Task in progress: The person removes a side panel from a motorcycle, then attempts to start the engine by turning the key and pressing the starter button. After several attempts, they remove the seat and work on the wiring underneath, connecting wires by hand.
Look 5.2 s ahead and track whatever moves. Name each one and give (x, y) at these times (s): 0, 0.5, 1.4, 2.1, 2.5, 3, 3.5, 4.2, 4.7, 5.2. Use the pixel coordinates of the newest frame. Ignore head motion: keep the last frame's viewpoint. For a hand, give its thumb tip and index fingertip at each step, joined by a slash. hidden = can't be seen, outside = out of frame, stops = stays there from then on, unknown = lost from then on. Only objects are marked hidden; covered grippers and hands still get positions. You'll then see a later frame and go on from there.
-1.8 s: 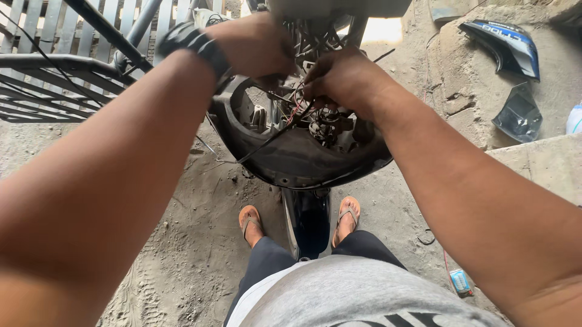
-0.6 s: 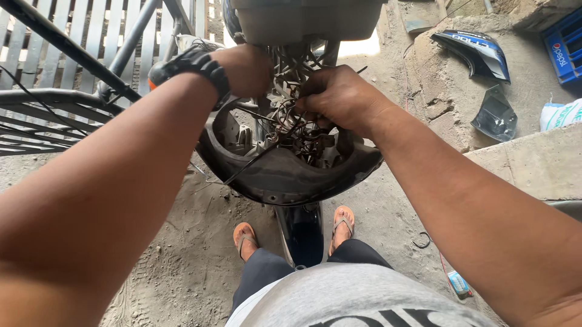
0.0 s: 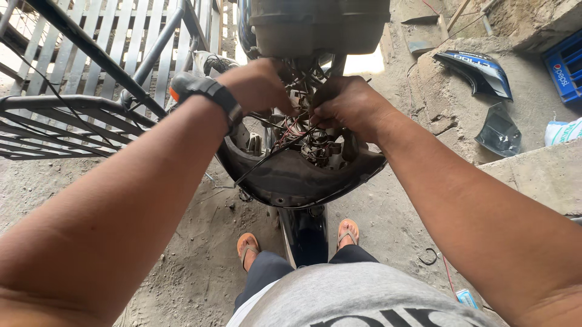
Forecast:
left hand: (291, 105)/(283, 85) (279, 83)/(286, 72) (303, 115)/(288, 105) (280, 115)/(282, 114) (286, 90)/(294, 97) (274, 139)/(291, 116) (291, 105)/(283, 112) (283, 97)/(287, 103) (280, 95)/(283, 101) (284, 98)/(273, 107)
right hand: (317, 111)/(312, 104) (293, 111)/(288, 102) (300, 100)/(299, 100) (302, 97)/(291, 90) (296, 96)/(289, 89) (295, 103)/(292, 82) (307, 90)/(304, 84) (401, 68)/(406, 57) (313, 110)/(315, 107) (295, 125)/(300, 118)

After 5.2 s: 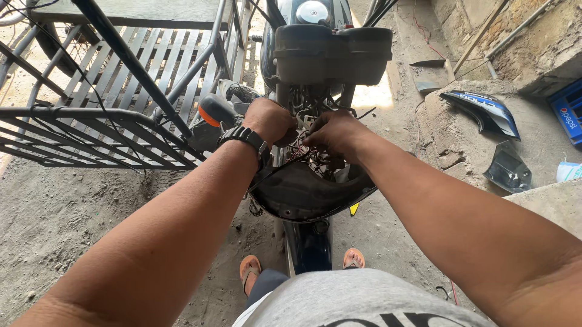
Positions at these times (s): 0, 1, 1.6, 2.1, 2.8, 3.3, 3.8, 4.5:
left hand: (297, 120)/(287, 128) (284, 106)/(276, 106) (279, 107)/(271, 105) (285, 109)/(274, 110) (305, 121)/(298, 129) (302, 125)/(295, 119) (296, 117)/(298, 109) (300, 123)/(297, 112)
right hand: (305, 143)/(310, 137) (312, 130)/(312, 127) (318, 134)/(315, 132) (315, 132)/(314, 131) (307, 130)/(304, 126) (306, 130)/(302, 125) (308, 129)/(305, 127) (306, 130)/(308, 122)

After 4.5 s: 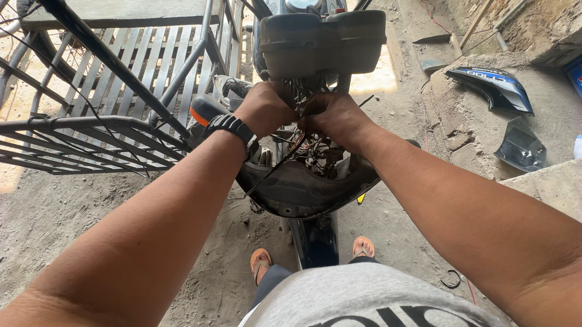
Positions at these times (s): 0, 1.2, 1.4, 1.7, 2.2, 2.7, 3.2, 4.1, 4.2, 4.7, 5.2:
left hand: (295, 118)/(292, 107) (302, 118)/(294, 118) (307, 125)/(287, 120) (299, 117)/(291, 117) (297, 117)/(285, 120) (295, 119)/(298, 94) (290, 113)/(297, 97) (297, 118)/(299, 109) (299, 118)/(299, 105) (300, 117)/(299, 105) (295, 115)/(289, 106)
right hand: (300, 126)/(302, 117) (305, 121)/(306, 114) (303, 120)/(306, 113) (304, 121)/(307, 104) (307, 119)/(305, 115) (307, 118)/(305, 110) (306, 120)/(311, 112) (308, 122)/(309, 112) (308, 122)/(310, 112) (312, 119)/(313, 111) (312, 130)/(313, 105)

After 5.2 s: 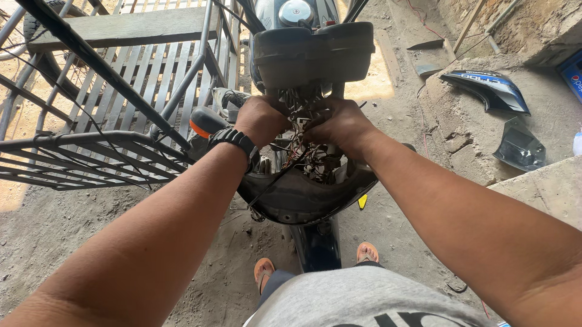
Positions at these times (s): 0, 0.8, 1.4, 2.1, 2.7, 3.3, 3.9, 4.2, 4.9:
left hand: (291, 125)/(285, 115) (288, 127)/(297, 104) (295, 128)/(302, 119) (280, 145)/(287, 141) (293, 129)/(301, 116) (286, 132)/(285, 133) (290, 125)/(294, 121) (290, 132)/(287, 129) (293, 122)/(288, 127)

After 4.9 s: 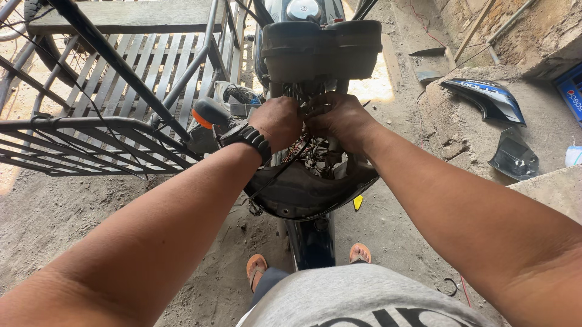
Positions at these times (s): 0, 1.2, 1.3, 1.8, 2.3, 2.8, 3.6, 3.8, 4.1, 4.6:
left hand: (297, 117)/(291, 121) (290, 121)/(290, 123) (290, 122)/(289, 123) (299, 117)/(297, 113) (297, 138)/(294, 136) (307, 132)/(303, 129) (288, 127)/(289, 127) (286, 127)/(288, 128) (294, 129)/(294, 130) (310, 135)/(308, 135)
right hand: (307, 124)/(306, 109) (305, 124)/(304, 107) (304, 123)/(302, 106) (325, 136)/(321, 130) (326, 146)/(322, 137) (318, 135)/(309, 128) (324, 133)/(323, 132) (317, 151)/(317, 145) (326, 144)/(326, 142) (326, 145)/(325, 143)

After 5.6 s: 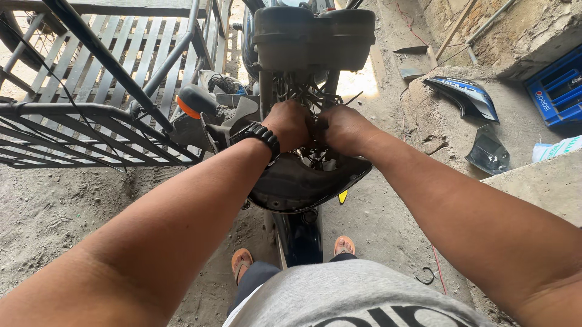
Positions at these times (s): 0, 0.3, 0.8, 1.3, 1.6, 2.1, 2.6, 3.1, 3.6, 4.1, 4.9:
bundle of motorcycle wires: (313, 138) (315, 137) (313, 137) (310, 135) (311, 134) (310, 134) (306, 135) (302, 136) stops
left hand: (313, 141)/(309, 134) (311, 138)/(308, 125) (307, 137)/(305, 121) (308, 138)/(303, 124) (305, 135)/(304, 122) (302, 134)/(296, 130) (303, 135)/(293, 130) (301, 137)/(290, 133) (302, 140)/(290, 136) (300, 138)/(288, 133) (289, 134)/(289, 136)
right hand: (330, 135)/(318, 129) (328, 134)/(316, 128) (329, 134)/(317, 116) (316, 128)/(314, 124) (316, 127)/(316, 126) (313, 132)/(313, 127) (310, 133)/(307, 121) (305, 133)/(301, 122) (309, 140)/(301, 127) (307, 135)/(299, 127) (304, 134)/(297, 129)

